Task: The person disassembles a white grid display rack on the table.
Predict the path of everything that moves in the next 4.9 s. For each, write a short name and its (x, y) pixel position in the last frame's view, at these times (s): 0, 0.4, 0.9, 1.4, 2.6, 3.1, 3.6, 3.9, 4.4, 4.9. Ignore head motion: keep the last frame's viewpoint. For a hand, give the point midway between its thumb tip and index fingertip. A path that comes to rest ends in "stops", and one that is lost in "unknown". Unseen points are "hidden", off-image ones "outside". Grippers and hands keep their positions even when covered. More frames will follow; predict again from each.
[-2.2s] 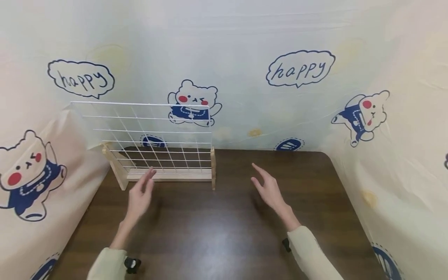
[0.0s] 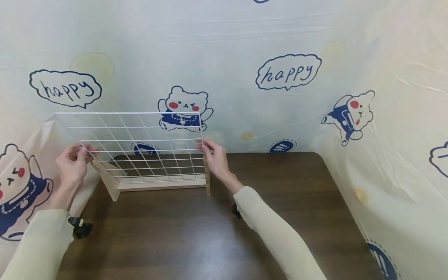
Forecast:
white wire grid panel: (143, 152) (143, 152) (143, 152) (142, 150) (141, 148) (141, 146) (139, 143) (138, 141) (136, 138) (134, 134)
left hand: (81, 147) (80, 146) (80, 146) (76, 145) (75, 141) (75, 140) (71, 136) (69, 133) (68, 130) (64, 126)
right hand: (192, 143) (193, 143) (193, 143) (192, 141) (192, 139) (193, 138) (191, 134) (191, 133) (190, 128) (189, 123)

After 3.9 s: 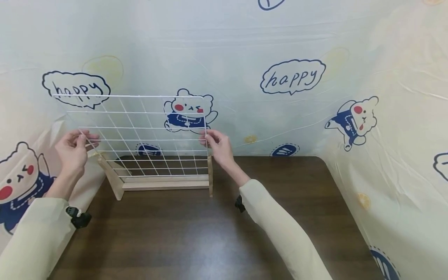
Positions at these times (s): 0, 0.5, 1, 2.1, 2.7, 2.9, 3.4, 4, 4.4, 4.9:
white wire grid panel: (144, 142) (142, 139) (141, 134) (140, 131) (137, 125) (136, 123) (133, 119) (130, 116) (130, 113) (127, 110)
left hand: (78, 132) (77, 129) (73, 125) (72, 120) (65, 114) (64, 111) (61, 107) (55, 104) (50, 99) (46, 97)
right hand: (196, 134) (195, 130) (195, 125) (194, 123) (194, 117) (193, 114) (192, 111) (191, 107) (191, 104) (189, 100)

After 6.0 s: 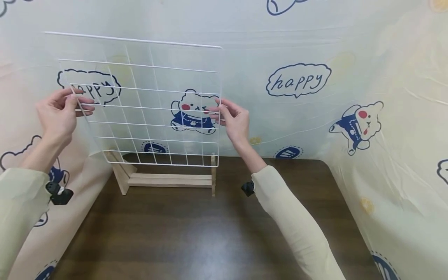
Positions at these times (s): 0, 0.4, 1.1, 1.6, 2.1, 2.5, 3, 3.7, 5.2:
white wire grid panel: (149, 110) (162, 111) (171, 117) (174, 122) (182, 125) (189, 129) (196, 135) (210, 141) (237, 159)
left hand: (72, 91) (87, 93) (100, 101) (104, 106) (114, 110) (121, 115) (131, 120) (147, 126) (179, 141)
right hand: (210, 102) (221, 103) (229, 107) (228, 112) (236, 117) (240, 120) (247, 125) (258, 129) (282, 145)

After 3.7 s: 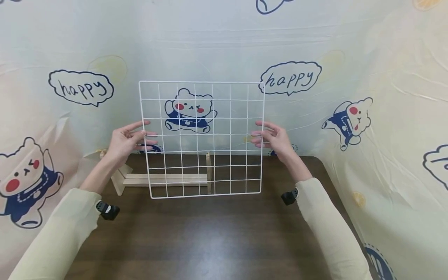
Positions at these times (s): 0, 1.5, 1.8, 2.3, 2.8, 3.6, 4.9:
white wire grid panel: (204, 140) (232, 157) (236, 159) (244, 164) (254, 166) (267, 171) (276, 179)
left hand: (141, 126) (174, 141) (179, 143) (187, 147) (196, 150) (212, 153) (223, 161)
right hand: (252, 127) (276, 142) (279, 144) (286, 148) (294, 151) (308, 156) (312, 165)

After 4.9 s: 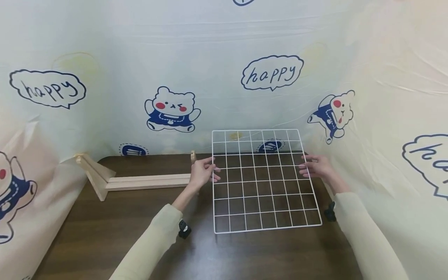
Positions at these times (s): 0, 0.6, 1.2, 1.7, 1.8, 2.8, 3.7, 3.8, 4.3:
white wire grid panel: (262, 176) (262, 182) (261, 187) (260, 189) (260, 189) (258, 192) stops
left hand: (209, 161) (210, 168) (210, 174) (210, 176) (210, 177) (211, 185) stops
right hand: (298, 160) (296, 168) (293, 173) (291, 176) (290, 176) (290, 180) stops

